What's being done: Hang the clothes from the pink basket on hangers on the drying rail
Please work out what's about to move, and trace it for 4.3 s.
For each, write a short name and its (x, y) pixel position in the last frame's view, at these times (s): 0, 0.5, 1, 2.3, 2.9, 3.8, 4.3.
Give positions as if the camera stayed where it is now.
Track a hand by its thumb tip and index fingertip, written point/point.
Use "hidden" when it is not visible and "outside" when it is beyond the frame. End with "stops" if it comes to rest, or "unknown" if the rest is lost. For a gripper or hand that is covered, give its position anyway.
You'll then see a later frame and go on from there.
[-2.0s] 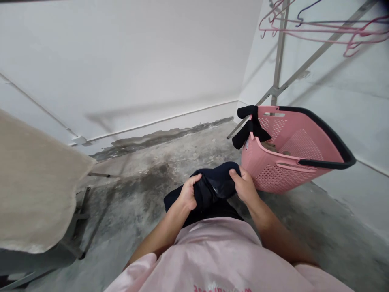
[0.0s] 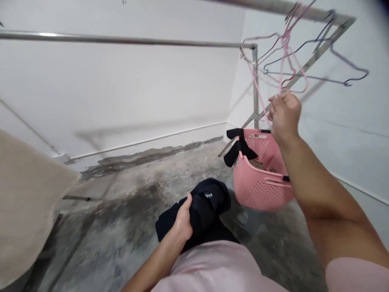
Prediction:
navy jacket: (199, 208) (184, 206) (182, 205) (196, 190) (197, 188) (186, 192) (195, 195)
light pink hanger: (270, 69) (220, 197) (221, 217) hidden (220, 171) (203, 168) (213, 170)
left hand: (192, 193)/(204, 200) (172, 188)/(181, 193) (169, 184)/(181, 188) (204, 233)/(204, 205) (166, 240)/(165, 246) (142, 206)/(133, 200) (173, 217)/(163, 201)
right hand: (274, 98)/(272, 102) (225, 193)/(220, 194) (229, 223)/(228, 230) unknown

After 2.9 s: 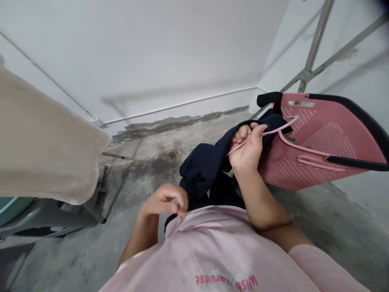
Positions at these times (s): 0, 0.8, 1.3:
navy jacket: (216, 158) (204, 161) (213, 165)
light pink hanger: (248, 141) (224, 138) (237, 141)
left hand: (182, 200)/(181, 204) (160, 169)/(151, 163) (189, 182)/(180, 167)
right hand: (265, 122)/(248, 129) (218, 140)/(220, 142) (226, 144)/(226, 142)

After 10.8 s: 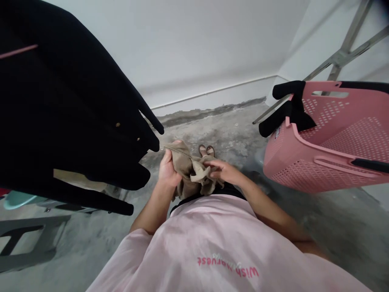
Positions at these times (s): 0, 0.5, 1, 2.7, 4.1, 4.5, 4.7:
khaki shirt: (191, 172) (212, 167) (233, 168) (223, 181) (203, 186) stops
left hand: (168, 143)/(180, 145) (184, 155)/(185, 151) (194, 168)/(188, 169) (219, 170)/(222, 164) (193, 168)/(194, 168) (190, 168)/(193, 164) (188, 168)/(193, 164)
right hand: (209, 177)/(204, 167) (250, 144)/(251, 146) (274, 140)/(266, 141) unknown

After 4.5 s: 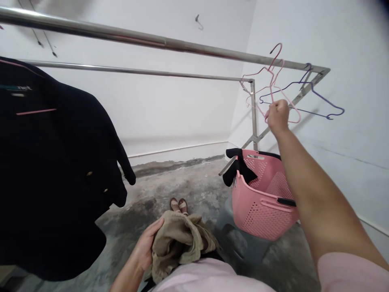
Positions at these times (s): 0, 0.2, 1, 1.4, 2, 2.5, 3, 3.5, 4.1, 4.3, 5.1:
khaki shirt: (179, 242) (178, 241) (159, 211) (148, 212) (154, 215) (176, 217) (192, 185) (211, 173) (212, 211) stops
dark pink hanger: (263, 91) (244, 116) (207, 217) (201, 232) (224, 219) (202, 222) (221, 190) (213, 195) (219, 195) (219, 195) (216, 194)
left hand: (168, 220)/(171, 215) (166, 220)/(170, 217) (125, 184)/(135, 182) (141, 186)/(141, 184) (146, 187)/(145, 186) (181, 205)/(183, 197) (210, 243)/(214, 218) (192, 215)/(186, 203) (191, 228)/(195, 226) (187, 226)/(192, 220) (186, 226)/(188, 221)
right hand: (272, 108)/(269, 109) (248, 146)/(249, 147) (223, 224)/(219, 217) (211, 224)/(203, 223) (234, 213)/(234, 217) (201, 216)/(205, 217) (215, 182)/(216, 184) (210, 186)/(212, 191) (226, 175)/(229, 179) (226, 174)/(230, 177) (224, 171)/(227, 176)

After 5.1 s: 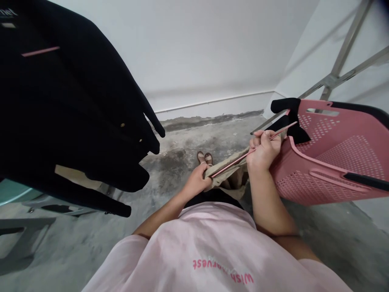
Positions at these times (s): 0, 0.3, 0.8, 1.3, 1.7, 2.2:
khaki shirt: (234, 172) (236, 166) (236, 173) (204, 156) (154, 113) hidden
dark pink hanger: (246, 156) (253, 141) (252, 147) (189, 131) (116, 50) hidden
left hand: (208, 180)/(210, 176) (216, 191)/(217, 184) (219, 189)/(216, 182) (176, 158)/(175, 153) (91, 112)/(89, 105) unknown
right hand: (266, 129)/(267, 136) (246, 134)/(252, 138) (250, 133)/(254, 135) (223, 154)/(229, 139) (206, 163)/(204, 159) (204, 166)/(201, 165)

